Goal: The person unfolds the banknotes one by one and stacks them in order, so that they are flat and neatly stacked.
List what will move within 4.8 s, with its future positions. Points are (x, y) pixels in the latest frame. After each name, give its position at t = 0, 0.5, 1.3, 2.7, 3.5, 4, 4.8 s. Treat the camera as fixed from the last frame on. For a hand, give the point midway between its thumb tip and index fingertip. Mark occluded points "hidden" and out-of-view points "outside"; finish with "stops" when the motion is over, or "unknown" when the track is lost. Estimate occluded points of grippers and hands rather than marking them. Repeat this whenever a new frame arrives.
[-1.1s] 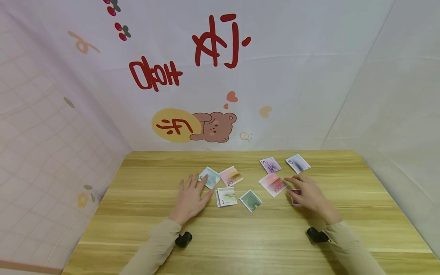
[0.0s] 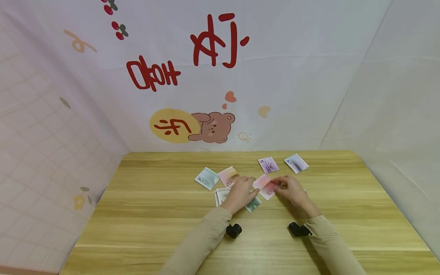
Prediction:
pink 100 banknote: (265, 186) (265, 186) (265, 185) (253, 194) (249, 206) (244, 208) (229, 217)
left hand: (258, 185) (259, 185) (260, 184) (251, 188) (241, 199) (227, 203) (205, 216)
right hand: (275, 186) (275, 186) (272, 188) (255, 197) (258, 199) (264, 202) (250, 213)

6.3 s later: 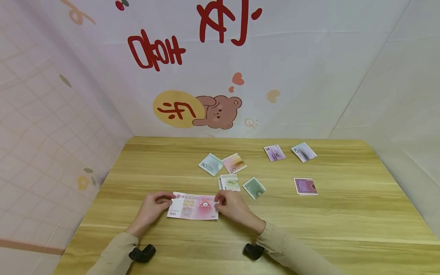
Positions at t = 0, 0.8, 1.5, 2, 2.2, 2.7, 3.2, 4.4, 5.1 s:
left hand: (172, 201) (173, 191) (189, 177) (192, 172) (194, 170) (200, 165) (203, 166) (205, 168) (210, 170)
right hand: (216, 206) (216, 200) (218, 176) (218, 170) (219, 170) (218, 170) (218, 171) (212, 168) (217, 164)

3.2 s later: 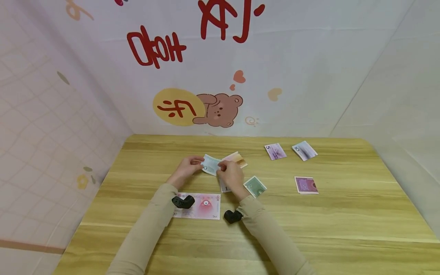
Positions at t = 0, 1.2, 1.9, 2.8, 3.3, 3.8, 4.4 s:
light teal 50 banknote: (211, 165) (210, 167) (212, 167) (209, 174) (209, 179) (204, 188) (195, 204)
left hand: (203, 165) (206, 167) (211, 169) (194, 174) (189, 177) (184, 187) (176, 200)
right hand: (219, 169) (212, 167) (218, 163) (227, 173) (229, 178) (224, 189) (216, 201)

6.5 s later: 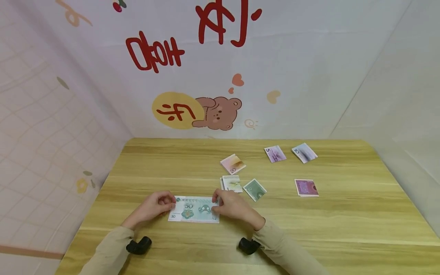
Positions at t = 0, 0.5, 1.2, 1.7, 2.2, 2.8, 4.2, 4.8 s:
left hand: (175, 205) (183, 197) (204, 194) (215, 183) (223, 175) (224, 169) (229, 160) (230, 162)
right hand: (214, 206) (226, 201) (246, 191) (250, 176) (245, 167) (244, 164) (236, 164) (233, 164)

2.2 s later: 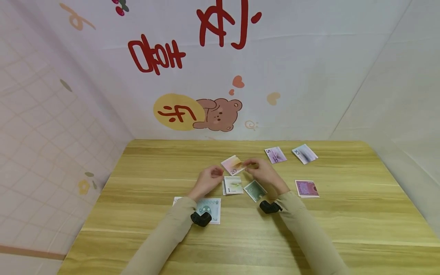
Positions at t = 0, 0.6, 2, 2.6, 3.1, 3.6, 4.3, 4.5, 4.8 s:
peach 20 banknote: (233, 165) (234, 164) (235, 160) (234, 160) (231, 171) (227, 179) (220, 183) (218, 183) (213, 185)
left hand: (224, 176) (225, 170) (230, 161) (230, 163) (229, 166) (219, 175) (205, 179) (200, 181) (193, 183)
right hand: (246, 168) (244, 165) (237, 165) (233, 165) (232, 171) (238, 174) (238, 178) (237, 179) (234, 184)

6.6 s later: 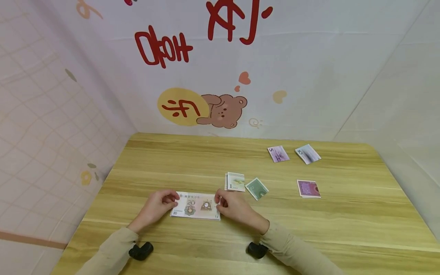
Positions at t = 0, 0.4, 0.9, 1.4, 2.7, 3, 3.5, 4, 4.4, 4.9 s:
peach 20 banknote: (196, 205) (196, 205) (197, 205) (197, 205) (204, 199) stops
left hand: (177, 203) (177, 203) (177, 202) (177, 202) (198, 174) (212, 168) (235, 166) (258, 173) (270, 177) (287, 177)
right hand: (218, 206) (218, 206) (217, 206) (217, 206) (247, 180) (268, 170) (291, 165) (315, 158) (313, 159) (310, 164)

